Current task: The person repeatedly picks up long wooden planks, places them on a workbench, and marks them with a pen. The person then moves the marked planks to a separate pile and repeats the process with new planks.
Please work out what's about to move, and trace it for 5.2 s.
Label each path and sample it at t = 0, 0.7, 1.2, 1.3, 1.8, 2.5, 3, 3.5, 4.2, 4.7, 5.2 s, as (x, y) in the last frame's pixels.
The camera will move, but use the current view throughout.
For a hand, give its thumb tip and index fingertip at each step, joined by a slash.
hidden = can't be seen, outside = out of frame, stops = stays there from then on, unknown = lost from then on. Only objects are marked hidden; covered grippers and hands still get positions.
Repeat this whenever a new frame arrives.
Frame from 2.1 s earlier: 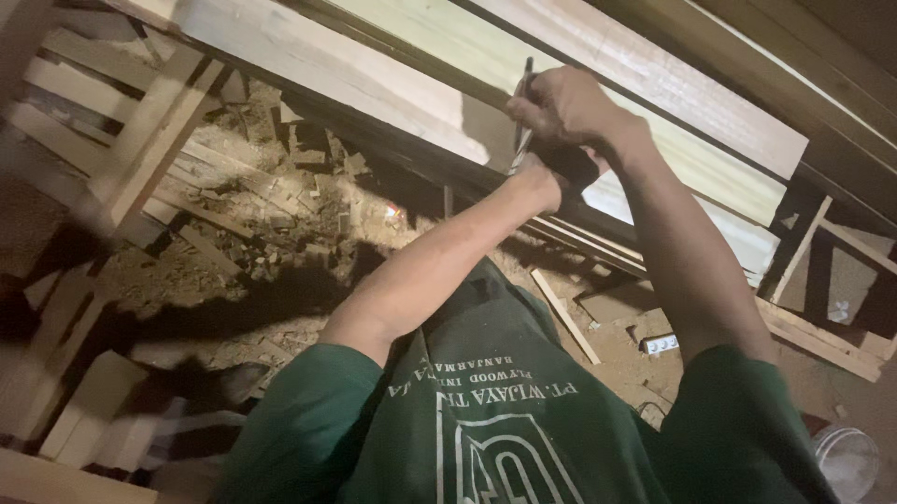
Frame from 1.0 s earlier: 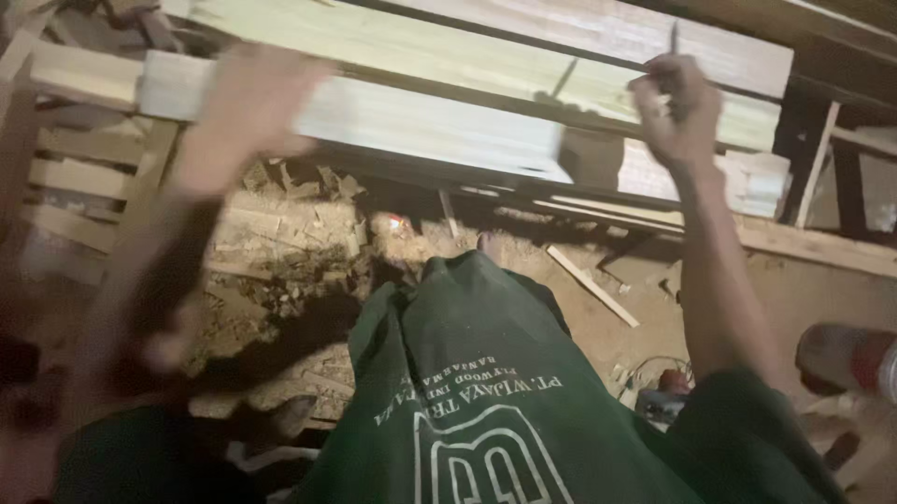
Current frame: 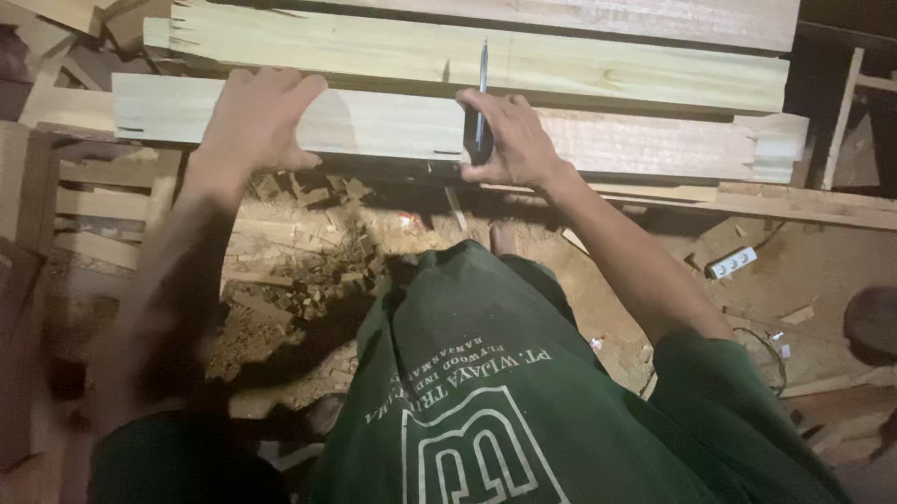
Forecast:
pen: (481, 95) (481, 99) (481, 98) (485, 100) (554, 76) (528, 138) (523, 139) (517, 187) (488, 93) (86, 124) (112, 99)
short pale board with slotted ends: (289, 118) (290, 121) (291, 123) (299, 125) (292, 123) (304, 122) (309, 123) (309, 123) (266, 147) (291, 163) (275, 138)
left hand: (315, 163)/(318, 91) (313, 166)/(302, 79) (161, 104)/(123, 69) (161, 103)/(125, 70) (300, 150)/(265, 72) (341, 170)/(347, 96) (345, 168)/(349, 97) (344, 167)/(348, 101) (334, 183)/(340, 105) (353, 168)/(359, 120) (370, 163)/(368, 139)
right hand: (466, 174)/(465, 96) (466, 171)/(465, 97) (465, 167)/(461, 99) (465, 168)/(463, 98) (510, 104)/(531, 61) (534, 135)/(517, 122) (524, 139)/(511, 122) (513, 176)/(493, 167) (479, 83)/(464, 92) (47, 92)/(78, 100) (109, 108)/(131, 96)

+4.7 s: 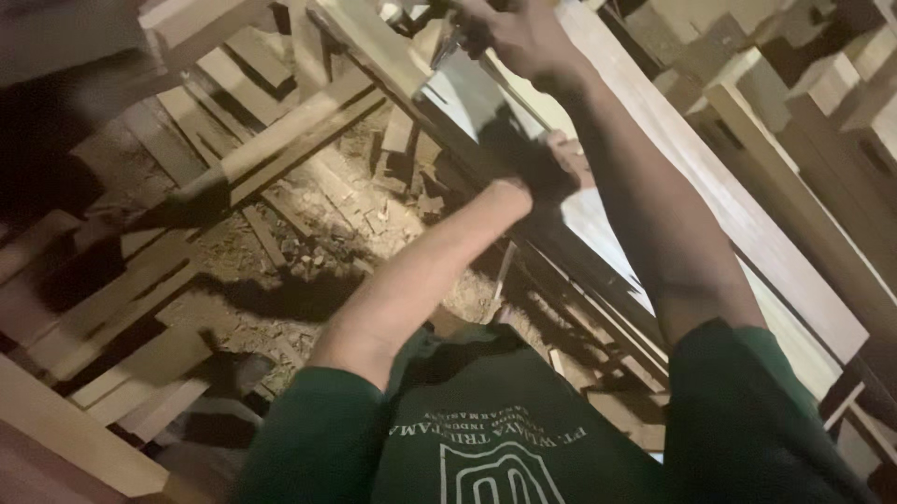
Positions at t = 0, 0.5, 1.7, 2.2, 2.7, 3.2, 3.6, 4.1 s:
pen: (451, 42) (442, 23) (648, 193) (670, 213) (804, 114) (678, 262) (655, 268) (647, 271)
short pale board with slotted ends: (540, 182) (525, 149) (486, 248) (512, 319) (579, 340) (662, 334) (574, 286) outside
long pink and pale green plank with tenon ends: (620, 253) (620, 253) (620, 253) (650, 255) (688, 302) stops
left hand: (547, 210)/(582, 183) (561, 217)/(567, 196) (504, 286)/(546, 242) (468, 337)/(471, 282) (493, 340)/(490, 288) (571, 325)/(596, 267) (589, 280)/(642, 248) (310, 367)/(284, 364)
right hand: (464, 6)/(460, 22) (436, 28)/(453, 32) (609, 212)/(633, 189) (613, 261)/(656, 210) (721, 166)/(782, 120) (633, 330)/(658, 257) (613, 309)/(643, 261) (597, 306)/(636, 253)

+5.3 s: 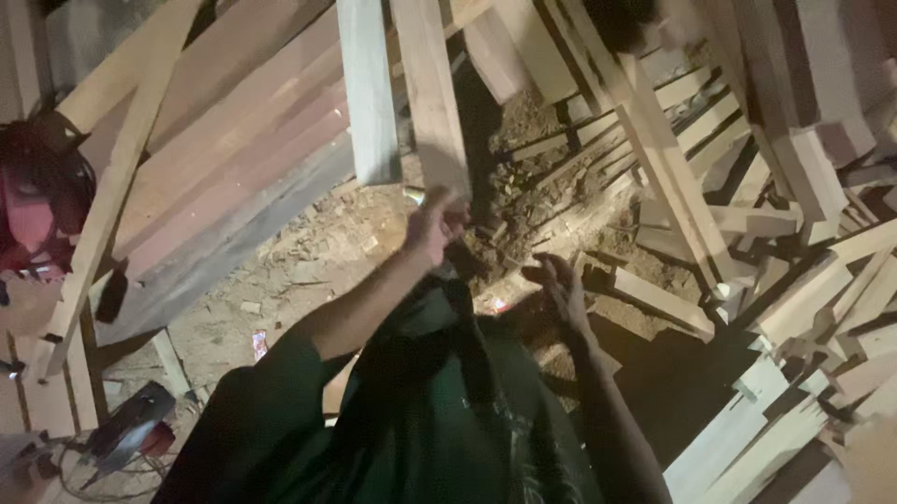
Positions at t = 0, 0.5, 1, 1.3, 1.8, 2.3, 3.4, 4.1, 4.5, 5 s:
pen: hidden hidden hidden hidden (649, 379) (534, 411) outside outside outside outside
short pale board with slotted ends: (708, 462) (708, 462) (708, 462) (708, 462) (734, 347) (624, 440) outside outside outside outside
long pinkish wooden plank: (425, 70) (426, 49) (454, 66) outside (784, 69) (713, 246) (673, 314) stops
left hand: (455, 192)/(454, 193) (493, 263)/(489, 267) (462, 81)/(422, 80) (485, 76)/(479, 72) (645, 135)/(709, 59) (665, 257)/(718, 271) (590, 372)/(635, 408) (594, 382)/(636, 414) (593, 388)/(637, 421) (593, 378)/(635, 417)
right hand: (546, 264)/(536, 254) (505, 220)/(509, 226) (532, 297)/(551, 298) (539, 270)/(569, 270) (582, 340)/(647, 359) (476, 380)/(533, 394) outside outside outside outside

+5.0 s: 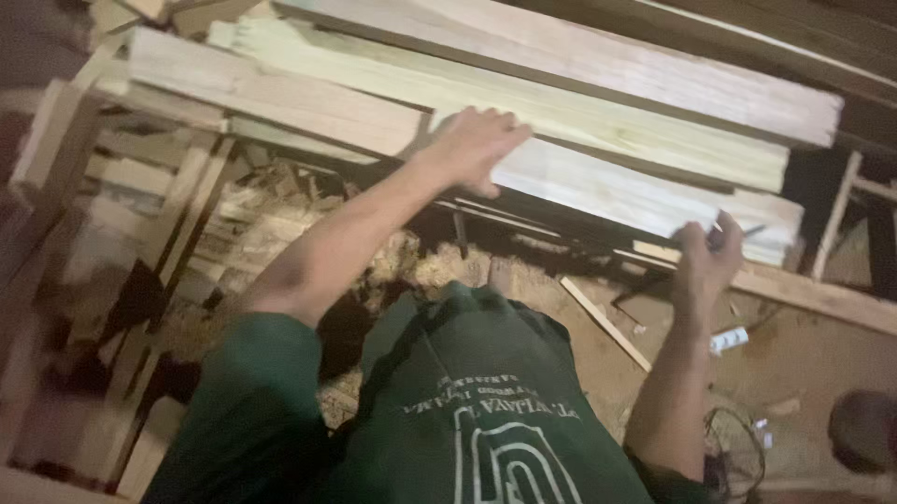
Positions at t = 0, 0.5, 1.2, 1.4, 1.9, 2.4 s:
pen: (737, 237) (729, 231) (442, 79) (412, 100) (426, 62) (487, 26)
short pale board with slotted ends: (575, 182) (555, 183) (530, 171) (510, 173) (505, 172) (511, 167)
left hand: (490, 193)/(522, 133) (491, 188)/(523, 135) (489, 180)/(529, 131) (494, 188)/(534, 116) (497, 183)/(528, 130) (496, 190)/(523, 136)
right hand: (689, 227)/(717, 212) (691, 228)/(725, 213) (450, 45)/(450, 63) (394, 98)/(413, 104) (413, 72)/(431, 76) (475, 23)/(480, 30)

